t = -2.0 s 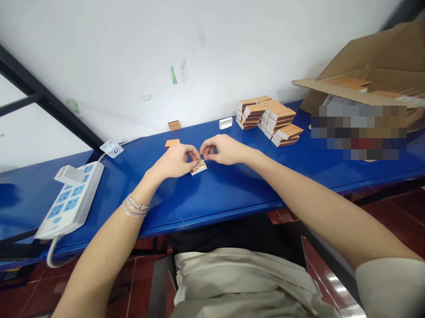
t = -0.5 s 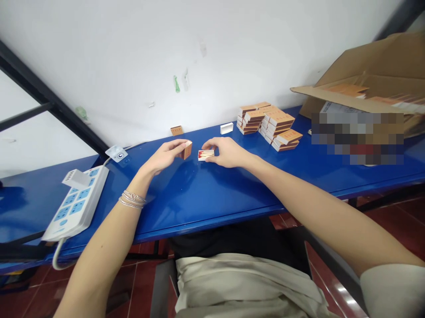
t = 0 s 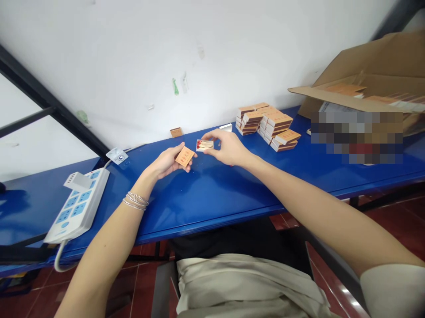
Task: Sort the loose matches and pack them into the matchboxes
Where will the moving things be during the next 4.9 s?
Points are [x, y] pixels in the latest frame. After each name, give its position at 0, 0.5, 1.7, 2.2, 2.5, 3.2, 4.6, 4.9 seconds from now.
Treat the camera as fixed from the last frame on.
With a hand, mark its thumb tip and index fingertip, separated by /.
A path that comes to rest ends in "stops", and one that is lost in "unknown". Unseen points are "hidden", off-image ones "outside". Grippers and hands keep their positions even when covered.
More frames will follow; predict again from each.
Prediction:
orange matchbox sleeve: [185, 156] [187, 160] [195, 162] [198, 162] [199, 162] [195, 156] [296, 127] [295, 127]
white matchbox tray: [205, 145] [201, 153] [208, 150] [206, 158] hidden hidden hidden hidden
left hand: [186, 142]/[196, 156] [187, 138]/[198, 163] [195, 138]/[206, 161] [195, 138]/[210, 156] [193, 136]/[208, 149] [185, 132]/[197, 141] [190, 138]/[198, 146] [192, 138]/[198, 147]
right hand: [205, 151]/[201, 142] [204, 158]/[196, 149] [196, 152]/[200, 152] [194, 148]/[194, 157] [194, 141]/[185, 158] [192, 170]/[186, 142] [287, 130]/[305, 118] [287, 130]/[303, 121]

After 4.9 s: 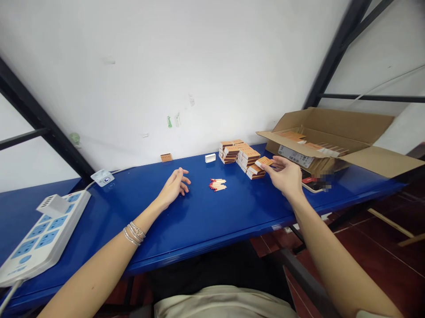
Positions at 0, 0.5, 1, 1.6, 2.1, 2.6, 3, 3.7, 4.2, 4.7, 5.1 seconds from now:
white matchbox tray: [211, 158] [211, 158] [211, 158] [206, 159] [193, 192] [193, 192] [198, 193] hidden hidden hidden hidden
left hand: [184, 166]/[188, 173] [188, 171]/[189, 176] [178, 186]/[182, 191] [170, 183]/[174, 188] [169, 183]/[174, 188] [186, 195]/[196, 180] [193, 198]/[198, 184] [219, 193]/[209, 186] [219, 188]/[214, 186] [217, 184]/[216, 186] [216, 183]/[215, 186]
right hand: [259, 164]/[270, 158] [254, 165]/[271, 153] [216, 160]/[209, 156] [208, 158]/[205, 157] [196, 184]/[188, 182] [219, 192]/[214, 177] [217, 190]/[212, 181] [216, 189]/[212, 183] [221, 190]/[218, 181] [220, 184]/[222, 186] [220, 184]/[220, 184]

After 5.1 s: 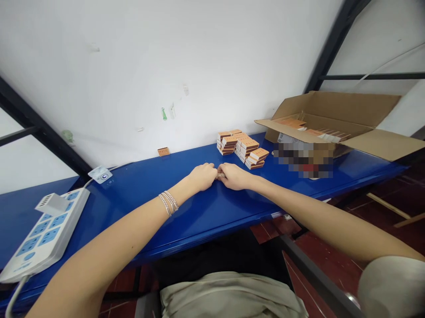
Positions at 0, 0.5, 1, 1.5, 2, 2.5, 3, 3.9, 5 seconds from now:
bunch of red-tipped matches: [219, 176] [217, 176] [216, 173] [207, 172] [199, 180] [198, 183] stops
left hand: [214, 175]/[213, 178] [213, 176]/[211, 179] [209, 172]/[208, 173] [198, 174]/[197, 176] [194, 184]/[191, 184] [194, 186]/[191, 188] [195, 186]/[192, 186] [187, 184]/[190, 181] [192, 178]/[190, 178]
right hand: [219, 176]/[218, 176] [219, 177]/[218, 178] [218, 172]/[217, 173] [206, 175]/[206, 175] [199, 184]/[197, 183] [202, 192]/[194, 181] [199, 193]/[196, 183] [207, 193]/[200, 182] [205, 193]/[201, 182]

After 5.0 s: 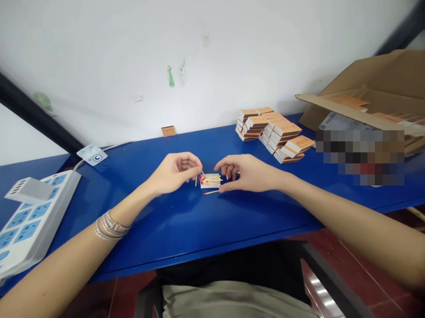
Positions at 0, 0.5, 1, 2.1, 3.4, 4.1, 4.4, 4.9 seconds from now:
left hand: [205, 171]/[201, 170] [198, 180]/[200, 179] [199, 181]/[206, 176] [207, 183]/[206, 175] [209, 182]/[209, 175] [211, 182]/[210, 173] [202, 179]/[194, 176] [191, 181]/[190, 180]
right hand: [220, 190]/[215, 174] [219, 182]/[215, 178] [227, 188]/[214, 176] [213, 173]/[210, 178] [219, 184]/[217, 178] [217, 173]/[214, 172] [218, 176]/[218, 173] [212, 179]/[215, 174]

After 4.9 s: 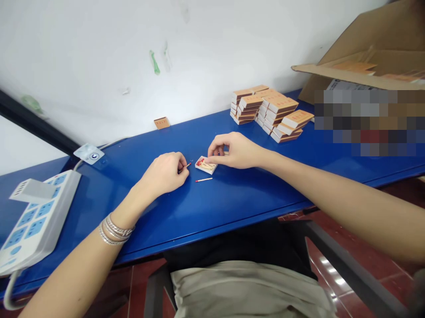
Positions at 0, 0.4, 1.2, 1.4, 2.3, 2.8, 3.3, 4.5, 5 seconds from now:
red-tipped match: [188, 165] [186, 169] [200, 165] hidden hidden hidden hidden hidden hidden
small bunch of red-tipped matches: [222, 156] [222, 156] [221, 155] [220, 157] [219, 157] [212, 152] [203, 165] hidden hidden
left hand: [185, 170]/[185, 169] [182, 173]/[183, 171] [203, 167]/[203, 165] [202, 181]/[202, 179] [202, 167]/[202, 167] [204, 177]/[199, 166] [202, 179]/[198, 167] [202, 177]/[200, 165] [204, 177]/[206, 162]
right hand: [205, 165]/[209, 160] [209, 176]/[198, 156] [224, 159]/[228, 159] [225, 156]/[228, 158] [225, 158]/[227, 160] [217, 155]/[220, 158] [206, 168]/[205, 168] [212, 161]/[207, 156] [214, 161]/[212, 157]

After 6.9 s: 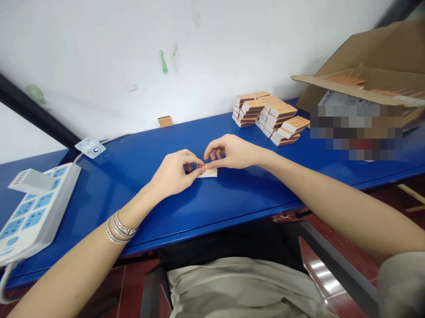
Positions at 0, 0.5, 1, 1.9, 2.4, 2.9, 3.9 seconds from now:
white matchbox tray: [208, 171] [206, 171] [203, 171] [211, 147] [216, 149] [216, 147] [211, 148]
orange matchbox sleeve: [165, 121] [165, 121] [165, 116] [196, 160] [204, 162] [196, 155] [197, 151]
bunch of red-tipped matches: [208, 170] [206, 170] [203, 170] [211, 146] [216, 148] [215, 146] [210, 148]
left hand: [204, 169]/[204, 168] [172, 133]/[167, 129] [172, 120]/[160, 112] [188, 161]/[196, 144] [198, 167]/[203, 153] [204, 159]/[192, 153] [205, 155]/[199, 148]
right hand: [208, 168]/[207, 164] [208, 168]/[209, 167] [205, 179]/[199, 162] [211, 153]/[206, 140] [216, 153]/[211, 145] [217, 151]/[210, 145] [210, 144]/[205, 140]

